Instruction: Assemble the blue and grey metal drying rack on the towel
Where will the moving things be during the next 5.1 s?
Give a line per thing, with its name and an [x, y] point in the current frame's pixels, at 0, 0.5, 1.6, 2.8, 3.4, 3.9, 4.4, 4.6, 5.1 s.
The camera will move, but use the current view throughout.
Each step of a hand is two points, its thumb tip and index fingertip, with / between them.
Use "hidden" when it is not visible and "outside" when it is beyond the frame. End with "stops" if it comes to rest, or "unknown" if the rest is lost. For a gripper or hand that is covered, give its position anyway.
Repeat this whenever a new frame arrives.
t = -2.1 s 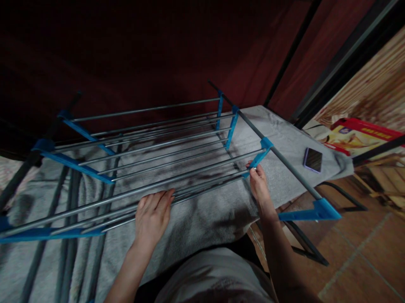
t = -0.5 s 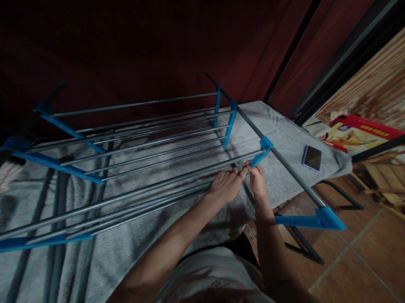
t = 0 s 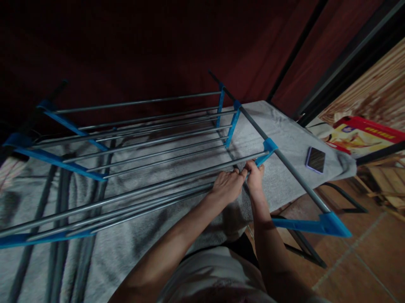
blue and grey metal drying rack: [170, 157] [170, 157] [169, 158] [167, 156] [166, 158] [167, 158] [166, 159] [167, 161] [166, 166]
left hand: [242, 179]/[245, 173] [241, 179]/[246, 173] [239, 178]/[246, 173] [243, 164]/[247, 159] [246, 170]/[249, 163] [246, 170]/[247, 163] [246, 169]/[245, 164] [239, 185]/[247, 174] [167, 217]/[172, 204]
right hand: [247, 160]/[252, 168] [248, 161]/[251, 169] [255, 170]/[248, 165] unknown

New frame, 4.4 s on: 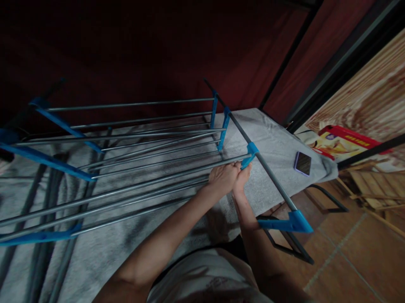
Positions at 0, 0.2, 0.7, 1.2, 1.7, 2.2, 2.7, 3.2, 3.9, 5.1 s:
left hand: [240, 170]/[239, 166] [233, 185]/[241, 175] [162, 218]/[167, 206] [171, 206]/[175, 201] [172, 204]/[175, 199] stops
right hand: [244, 162]/[241, 166] [250, 167]/[243, 166] [224, 202]/[222, 193] [235, 191]/[238, 182] [234, 185]/[234, 183] stops

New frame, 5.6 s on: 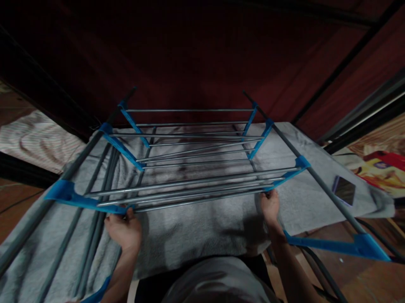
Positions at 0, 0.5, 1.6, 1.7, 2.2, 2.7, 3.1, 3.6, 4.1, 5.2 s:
left hand: [132, 210]/[129, 214] [128, 220]/[118, 216] [221, 139]/[222, 130] [220, 140]/[222, 132] [233, 139]/[234, 137] [233, 134]/[235, 131] [231, 133]/[239, 130] [260, 132]/[264, 131] [263, 130]/[262, 131] [260, 133]/[259, 130]

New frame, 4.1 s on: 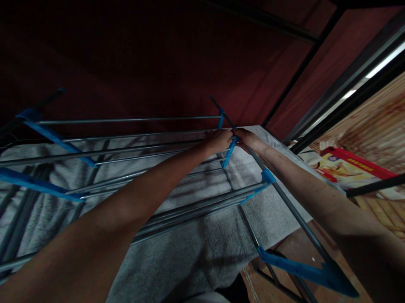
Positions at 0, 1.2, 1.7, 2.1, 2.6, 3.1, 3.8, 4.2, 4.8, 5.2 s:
blue and grey metal drying rack: [161, 177] [160, 183] [160, 184] [165, 183] stops
left hand: [232, 140]/[231, 140] [228, 145]/[227, 140] [60, 134]/[62, 122] unknown
right hand: [232, 131]/[232, 132] [232, 131]/[230, 135] [222, 134]/[217, 128] [160, 175]/[151, 173] [125, 182]/[125, 183] [116, 183]/[121, 183] [111, 183]/[120, 180] [102, 179]/[112, 177] stops

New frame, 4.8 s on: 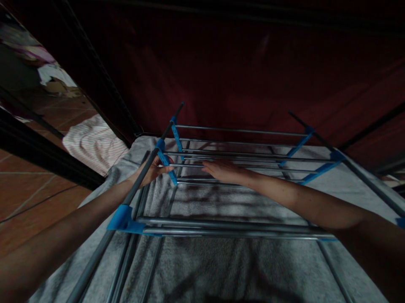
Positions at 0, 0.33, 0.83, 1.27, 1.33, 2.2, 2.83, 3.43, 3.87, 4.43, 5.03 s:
left hand: [174, 168]/[171, 165] [174, 169]/[170, 165] [176, 168]/[171, 165] [174, 167]/[171, 164] [175, 167]/[171, 164] [174, 154]/[169, 148] [172, 154]/[170, 154] stops
right hand: [203, 171]/[206, 171] [203, 170]/[206, 170] [202, 169]/[205, 173] [202, 168]/[204, 175] [202, 168]/[204, 176] [204, 159]/[204, 157] [204, 156]/[205, 156] [204, 156]/[205, 157] [204, 155]/[202, 155] [203, 156]/[204, 157] [202, 152]/[201, 157]

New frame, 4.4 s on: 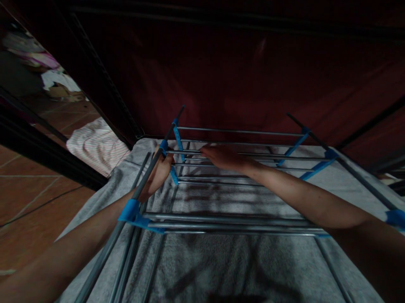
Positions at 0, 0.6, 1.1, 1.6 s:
right hand: [202, 157]/[203, 157] [200, 152]/[200, 158] [227, 160]/[226, 155] [229, 157]/[231, 158]

